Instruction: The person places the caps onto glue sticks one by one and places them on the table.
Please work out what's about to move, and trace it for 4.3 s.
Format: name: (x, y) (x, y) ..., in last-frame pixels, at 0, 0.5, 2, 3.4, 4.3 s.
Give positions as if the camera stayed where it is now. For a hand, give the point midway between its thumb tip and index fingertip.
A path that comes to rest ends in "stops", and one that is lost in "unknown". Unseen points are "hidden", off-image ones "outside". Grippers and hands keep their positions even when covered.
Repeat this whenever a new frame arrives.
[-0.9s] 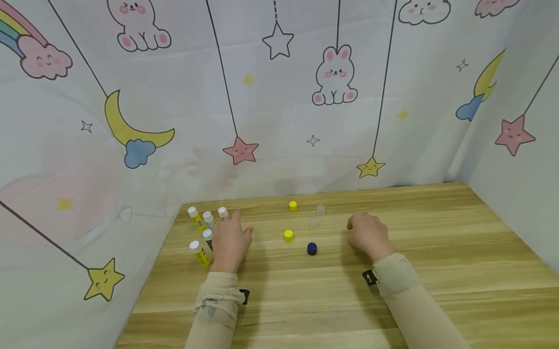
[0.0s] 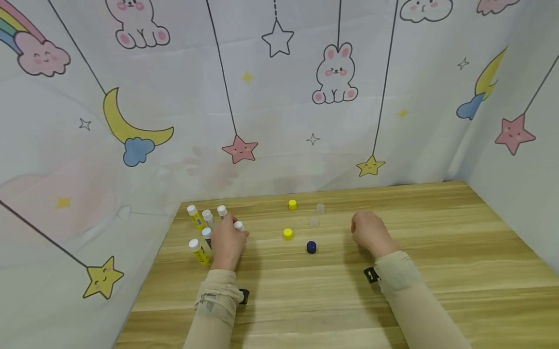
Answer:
white glue stick: (238, 227) (238, 226) (247, 223) (285, 221) (299, 220)
clear plastic cap: hidden hidden (344, 216) (335, 206) (318, 210)
left hand: (240, 226) (239, 225) (247, 225) (280, 222) (292, 220)
right hand: (350, 232) (348, 230) (334, 216) (323, 206) (310, 209)

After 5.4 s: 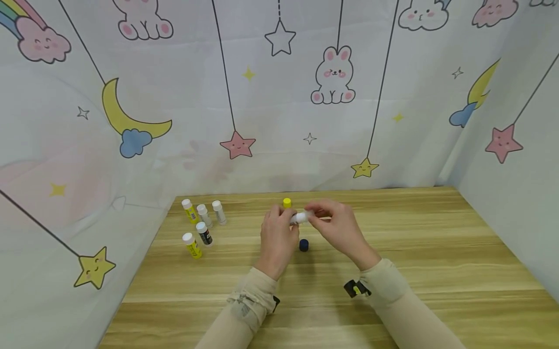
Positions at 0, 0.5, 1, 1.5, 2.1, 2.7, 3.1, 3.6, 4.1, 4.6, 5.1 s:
white glue stick: (298, 218) (299, 219) (299, 220) (301, 221) (304, 222) (303, 223) (304, 225) (308, 226) (315, 229) (326, 231) (337, 232)
clear plastic cap: (308, 214) (309, 216) (306, 218) (307, 219) (309, 221) (308, 223) (309, 223) (317, 223) (327, 224) (339, 225) (349, 226)
left hand: (292, 219) (293, 220) (294, 221) (297, 222) (297, 225) (296, 228) (297, 227) (297, 225) (288, 221) (272, 214) (250, 208)
right hand: (301, 212) (299, 213) (300, 215) (301, 215) (302, 217) (300, 220) (302, 220) (310, 218) (320, 220) (332, 221) (341, 223)

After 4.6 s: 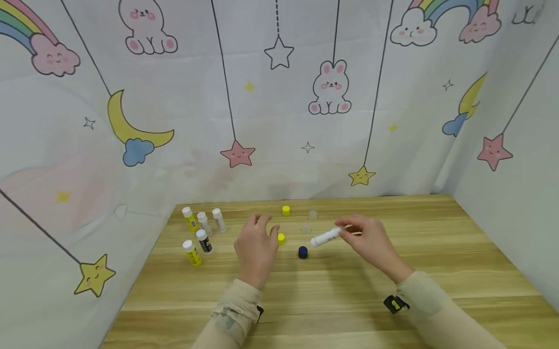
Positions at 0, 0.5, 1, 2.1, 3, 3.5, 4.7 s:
white glue stick: (325, 238) (335, 237) (349, 237) (375, 240) (423, 240) (447, 242) (470, 248)
clear plastic cap: (337, 232) (347, 232) (362, 233) (388, 234) (437, 234) (462, 236) (482, 241)
left hand: (272, 221) (250, 215) (236, 217) (206, 218) (203, 231) (203, 233) (217, 233)
right hand: (330, 228) (339, 229) (354, 230) (379, 232) (425, 232) (448, 233) (468, 239)

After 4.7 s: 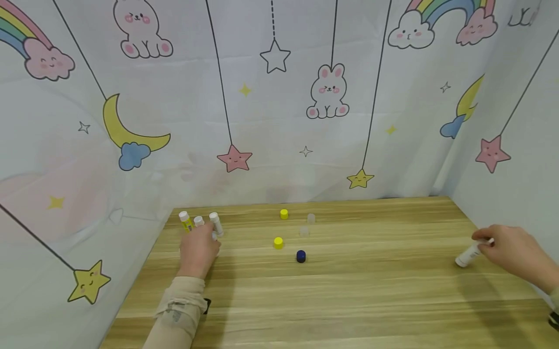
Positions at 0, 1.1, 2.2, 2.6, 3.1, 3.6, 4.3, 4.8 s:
dark navy glue stick: hidden (231, 238) (233, 232) (233, 231) (235, 231) (238, 231) (240, 232) (243, 232)
left hand: (214, 237) (232, 239) (234, 229) (234, 229) (236, 229) (238, 229) (240, 231) (243, 231)
right hand: (467, 242) (463, 244) (457, 234) (439, 225) (413, 217) (389, 214) (365, 218) (343, 224)

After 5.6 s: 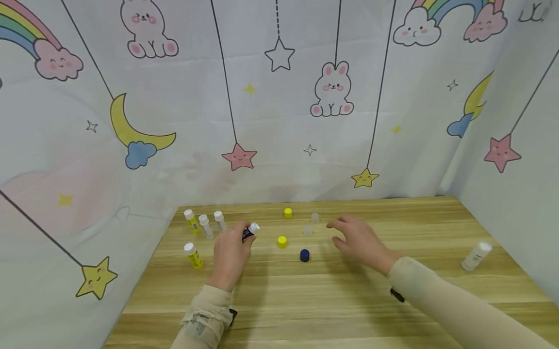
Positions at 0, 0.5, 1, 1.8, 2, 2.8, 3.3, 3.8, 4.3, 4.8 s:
dark navy glue stick: (249, 232) (249, 231) (252, 231) (253, 232) (253, 232) (257, 232) (261, 231) (264, 231) (269, 231) (272, 230)
dark blue cap: (305, 255) (305, 255) (305, 255) (304, 256) (303, 256) (305, 250) (307, 243) (308, 238) (311, 233) (313, 226)
left hand: (250, 230) (249, 230) (254, 229) (254, 232) (254, 231) (258, 232) (262, 230) (265, 230) (270, 230) (272, 231)
right hand: (324, 233) (311, 239) (302, 248) (293, 254) (293, 256) (294, 249) (297, 242) (298, 238) (301, 233) (304, 224)

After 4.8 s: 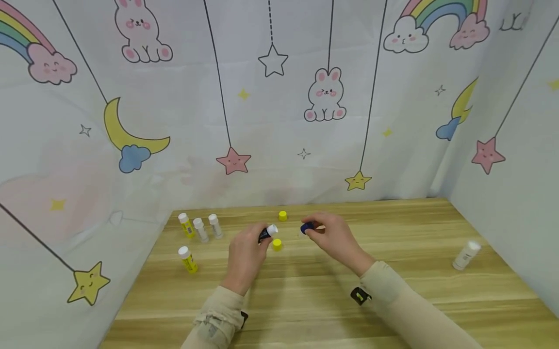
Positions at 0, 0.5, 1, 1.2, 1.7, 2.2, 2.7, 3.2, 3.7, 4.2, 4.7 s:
dark navy glue stick: (266, 233) (269, 232) (277, 235) (280, 235) stops
dark blue cap: (307, 228) (306, 223) (306, 221) (304, 223) (301, 226) (298, 228) (297, 229) (296, 230) stops
left hand: (267, 233) (270, 233) (277, 235) (279, 235) (281, 235) stops
right hand: (298, 226) (298, 221) (298, 219) (296, 220) (293, 223) (290, 225) (290, 225) stops

